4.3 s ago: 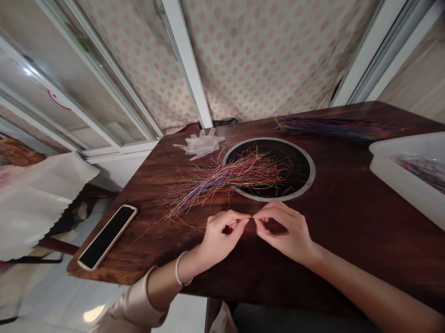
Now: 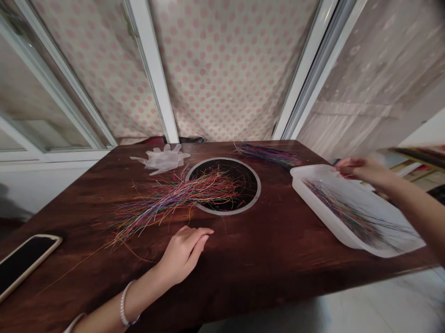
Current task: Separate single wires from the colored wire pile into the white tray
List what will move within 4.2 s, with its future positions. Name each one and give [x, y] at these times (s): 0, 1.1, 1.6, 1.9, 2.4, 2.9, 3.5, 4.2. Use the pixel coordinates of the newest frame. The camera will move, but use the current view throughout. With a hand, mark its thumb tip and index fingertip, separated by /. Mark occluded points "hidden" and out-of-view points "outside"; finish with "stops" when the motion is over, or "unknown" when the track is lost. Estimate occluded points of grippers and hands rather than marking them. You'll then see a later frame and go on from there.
bundle of multicolored wires: [344, 211] [344, 211] [343, 208] [346, 204] [409, 156] [377, 174] [389, 121] [237, 180]
left hand: [204, 236]/[213, 234] [206, 239]/[213, 237] [207, 238]/[212, 239] [207, 240]/[212, 240] [208, 240]/[212, 241] [208, 240]/[211, 244] [208, 238]/[215, 239] [215, 239]/[220, 248]
right hand: [335, 158]/[339, 164] [321, 200]/[330, 187] [322, 199]/[329, 200] [332, 193]/[337, 191] [397, 147]/[399, 152] [367, 157]/[375, 176] [400, 88]/[389, 121] [244, 158]/[247, 176]

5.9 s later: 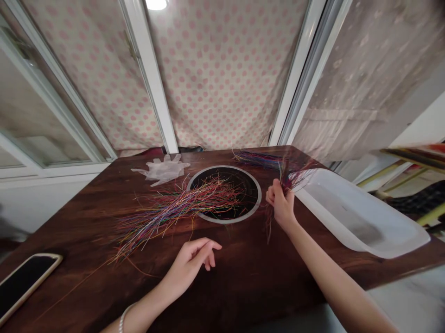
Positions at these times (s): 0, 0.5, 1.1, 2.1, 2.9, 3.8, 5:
bundle of multicolored wires: [280, 193] [275, 183] [262, 177] [250, 186] [255, 187] [255, 194] [277, 195]
left hand: [216, 241]/[222, 251] [216, 246]/[226, 244] [284, 204]/[279, 210] [267, 182]/[266, 195] [271, 175]/[271, 198] [285, 188]/[275, 213] [285, 219]/[281, 204]
right hand: [272, 178]/[277, 197] [260, 184]/[262, 183] [250, 185]/[255, 193] [314, 210]/[320, 186] [315, 209]/[293, 190] [307, 212]/[288, 199] [262, 191]/[264, 198]

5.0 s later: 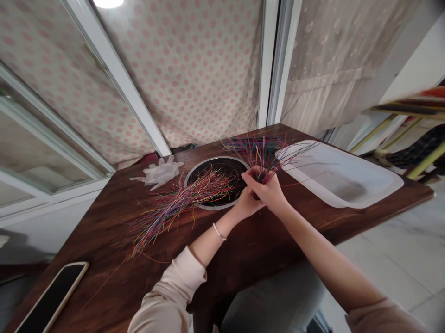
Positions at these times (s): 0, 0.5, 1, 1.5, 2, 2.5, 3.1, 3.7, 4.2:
bundle of multicolored wires: [259, 176] [258, 178] [266, 178] [267, 177] [261, 183] [262, 188] [251, 211] [269, 200] [241, 202]
right hand: [241, 175]/[246, 181] [241, 180]/[247, 178] [247, 173]/[262, 185] [248, 161]/[267, 175] [248, 152]/[268, 165] [253, 153]/[263, 165] [257, 202]/[244, 193] [274, 201]/[275, 211] [244, 214]/[234, 211]

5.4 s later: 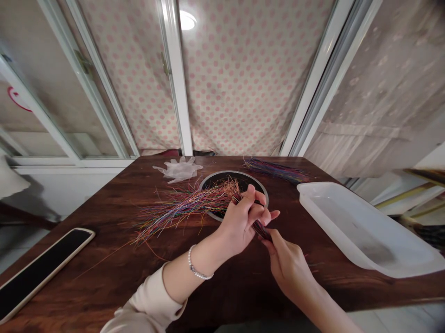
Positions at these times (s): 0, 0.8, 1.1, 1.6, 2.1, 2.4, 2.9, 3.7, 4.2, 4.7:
bundle of multicolored wires: [257, 225] [365, 209] [354, 217] [310, 205] stops
single dark green wire: hidden hidden hidden hidden hidden hidden [221, 218] [225, 210] [226, 217] [231, 222]
left hand: [255, 180]/[263, 203] [278, 317]/[304, 301] [278, 307]/[299, 308] outside/[297, 284] [221, 213]/[224, 213] [210, 211]/[213, 211] [207, 216]/[212, 214] [213, 214]/[215, 216] [224, 220]/[227, 221] [229, 224]/[232, 230]
right hand: [268, 239]/[259, 239] [345, 205]/[356, 216] [336, 215]/[339, 214] [359, 189]/[367, 187] [247, 214]/[240, 204] [236, 214]/[229, 208] [234, 228]/[226, 234] [241, 208]/[235, 205] [231, 222]/[223, 215] [236, 219]/[232, 219]

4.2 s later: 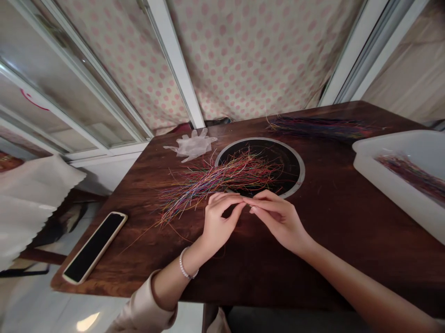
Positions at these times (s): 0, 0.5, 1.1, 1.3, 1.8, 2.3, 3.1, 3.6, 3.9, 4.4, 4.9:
single dark green wire: [245, 201] [253, 207] [250, 201] [247, 205] [248, 211] [249, 204] stops
left hand: [244, 203]/[247, 203] [251, 208]/[255, 215] [244, 208]/[249, 204] [248, 210]/[250, 210] [247, 215]/[251, 217] [242, 209]/[245, 213] [244, 209]/[248, 205] [244, 209]/[249, 208] stops
right hand: [253, 207]/[242, 200] [259, 203]/[253, 203] [260, 198]/[258, 196] [251, 207]/[249, 202] [250, 212]/[249, 208] [258, 199]/[255, 198] [256, 201]/[258, 202] [256, 201]/[260, 203] [255, 202]/[259, 203] [254, 201]/[255, 202] [253, 207]/[250, 204]

